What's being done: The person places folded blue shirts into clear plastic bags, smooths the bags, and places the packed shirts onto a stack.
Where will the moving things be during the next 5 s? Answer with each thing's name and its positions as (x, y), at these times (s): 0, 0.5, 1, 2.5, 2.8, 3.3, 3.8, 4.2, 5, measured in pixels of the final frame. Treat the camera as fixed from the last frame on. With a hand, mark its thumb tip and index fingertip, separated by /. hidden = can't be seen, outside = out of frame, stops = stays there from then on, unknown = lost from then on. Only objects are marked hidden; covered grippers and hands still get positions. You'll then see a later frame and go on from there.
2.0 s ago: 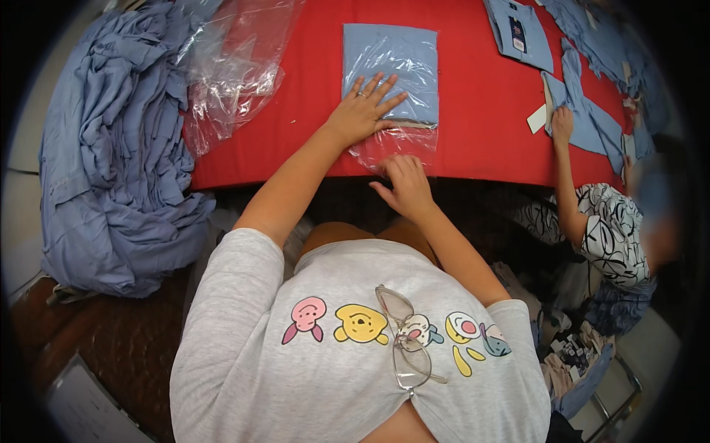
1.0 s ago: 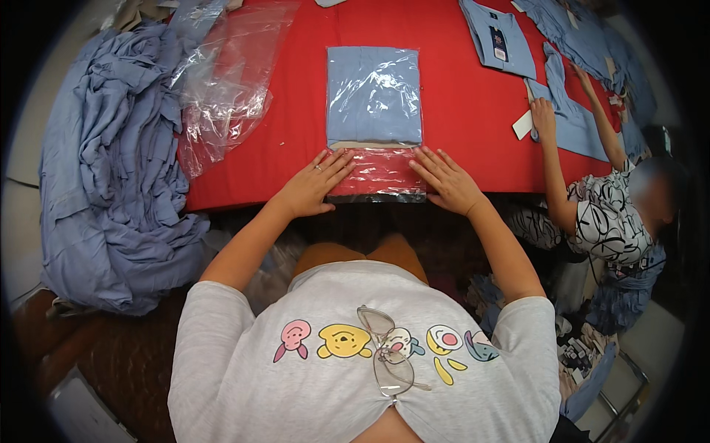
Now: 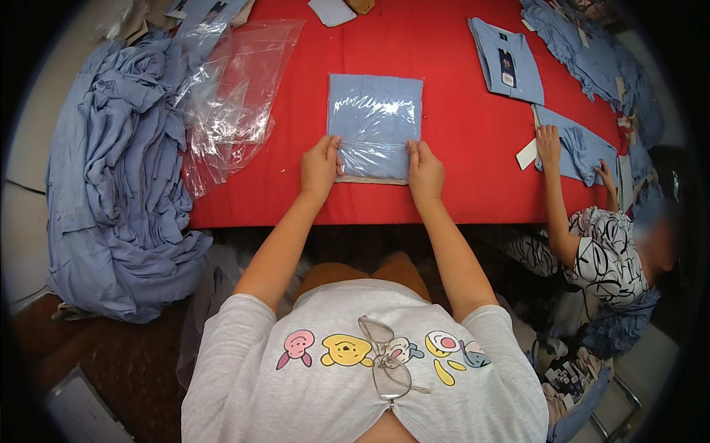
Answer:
folded blue shirt in clear plastic bag: (375, 127) (375, 128) (372, 135) outside outside stops
folded blue shirt with tag: (507, 63) (507, 63) (507, 63) (507, 63) (507, 63) (500, 67) (489, 64) (474, 83) (404, 169)
clear plastic bag: hidden hidden hidden hidden hidden (162, 68) (279, 140) (293, 141) (291, 167)
left hand: (339, 140)/(341, 151) (380, 118)/(380, 91) (381, 118)/(382, 93) outside (207, 46)/(203, 42) (133, 112)/(129, 114) (266, 188)/(260, 189) (272, 185)/(267, 184) (297, 203)/(298, 190)
right hand: (408, 143)/(412, 154) (385, 123)/(393, 97) (386, 123)/(390, 99) (323, 83)/(328, 71) (301, 87)/(305, 73) (522, 77)/(541, 84) (499, 48)/(519, 62) (488, 67)/(507, 77) (438, 144)/(459, 149)

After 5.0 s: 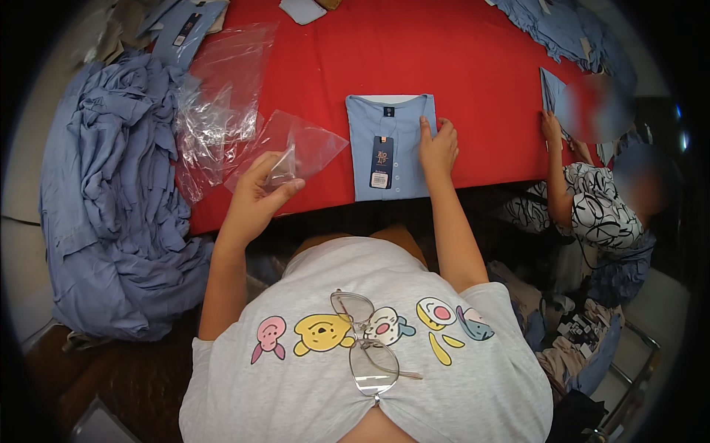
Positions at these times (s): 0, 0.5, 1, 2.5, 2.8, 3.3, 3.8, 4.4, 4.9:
clear plastic bag: (288, 153) (409, 151) (482, 210) (410, 234) (404, 232) (402, 229) (399, 230) (403, 208) (395, 188)
left hand: (298, 185)/(297, 173) (383, 133)/(388, 118) (480, 164)/(478, 161) (379, 237)/(372, 236) (368, 219)/(363, 217) (358, 212)/(351, 209) (352, 222)/(350, 220) (352, 182)/(348, 179) (346, 156)/(347, 151)
right hand: (420, 119)/(440, 122) (451, 170)/(441, 169) (546, 208)/(512, 165) (447, 214)/(449, 212) (447, 200)/(450, 198) (442, 192)/(445, 189) (438, 195)/(439, 190) (439, 169)/(441, 166) (430, 151)/(431, 146)

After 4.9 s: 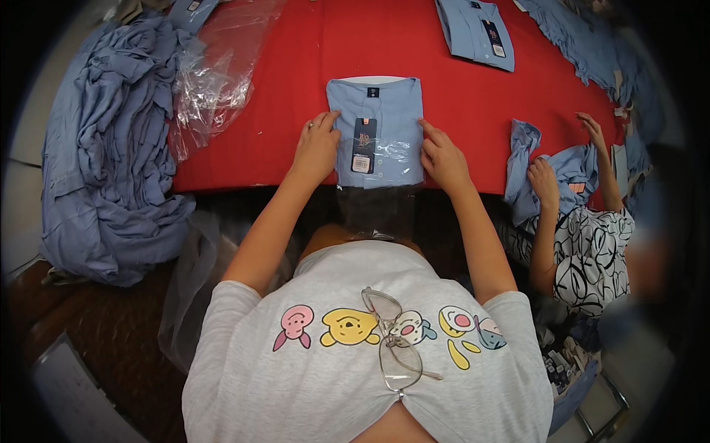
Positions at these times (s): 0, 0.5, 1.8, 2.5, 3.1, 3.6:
folded blue shirt with tag: (377, 132) (376, 123) (366, 87) (343, 93) (337, 76) (352, 65)
clear plastic bag: (378, 183) (379, 163) (370, 116) (347, 79) (336, 63) (359, 89)
left hand: (333, 140)/(336, 135) (332, 120)/(333, 118) (340, 97)/(336, 85) (331, 148)/(347, 112) (349, 108)/(348, 88) (353, 124)/(362, 93)
right hand: (425, 152)/(427, 148) (424, 130)/(425, 126) (405, 95)/(404, 83) (402, 157)/(401, 146) (373, 118)/(371, 122) (357, 161)/(350, 170)

